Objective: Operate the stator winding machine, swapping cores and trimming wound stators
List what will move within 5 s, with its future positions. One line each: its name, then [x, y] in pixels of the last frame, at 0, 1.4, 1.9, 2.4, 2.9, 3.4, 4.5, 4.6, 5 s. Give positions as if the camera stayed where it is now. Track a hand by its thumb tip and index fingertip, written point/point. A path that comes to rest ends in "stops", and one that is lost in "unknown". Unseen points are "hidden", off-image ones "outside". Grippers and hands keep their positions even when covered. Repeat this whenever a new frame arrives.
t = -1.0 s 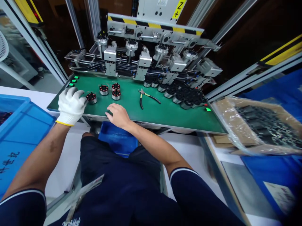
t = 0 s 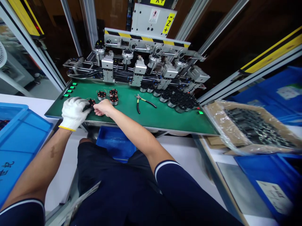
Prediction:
copper-wound stator: [101, 95] [101, 95] [104, 102] hidden hidden hidden [102, 102] stops
copper-wound stator: [114, 100] [114, 100] [114, 100] [121, 99] [128, 100] [132, 98] [132, 98] [131, 99] [129, 98]
right hand: [93, 107]/[94, 109] [104, 100]/[103, 106] [110, 110]/[106, 110] [117, 102]/[118, 97] [126, 104]/[127, 102] [113, 96]/[112, 100] [135, 98]/[136, 103] [132, 99]/[132, 102] [139, 109]/[136, 109]

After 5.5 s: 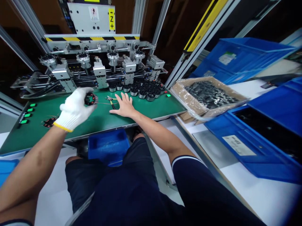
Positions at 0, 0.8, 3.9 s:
copper-wound stator: [91, 113] [62, 144] [44, 124]
black and yellow wire cutters: [111, 100] [116, 155] [114, 149]
right hand: [111, 112]/[117, 96] [118, 174]/[110, 152] [114, 159]/[110, 142]

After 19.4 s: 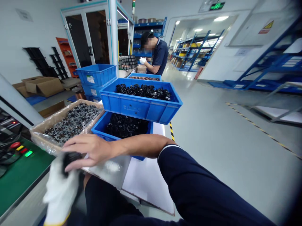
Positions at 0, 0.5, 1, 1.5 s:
black plastic insulator cap: hidden hidden [122, 90] [89, 143]

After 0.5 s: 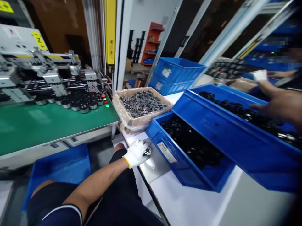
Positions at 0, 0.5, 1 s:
bare steel stator core: [147, 151] [150, 156] hidden
black plastic insulator cap: hidden [239, 100] [152, 128]
left hand: [148, 155]/[149, 143] [144, 149]/[149, 146] [148, 151]/[151, 143]

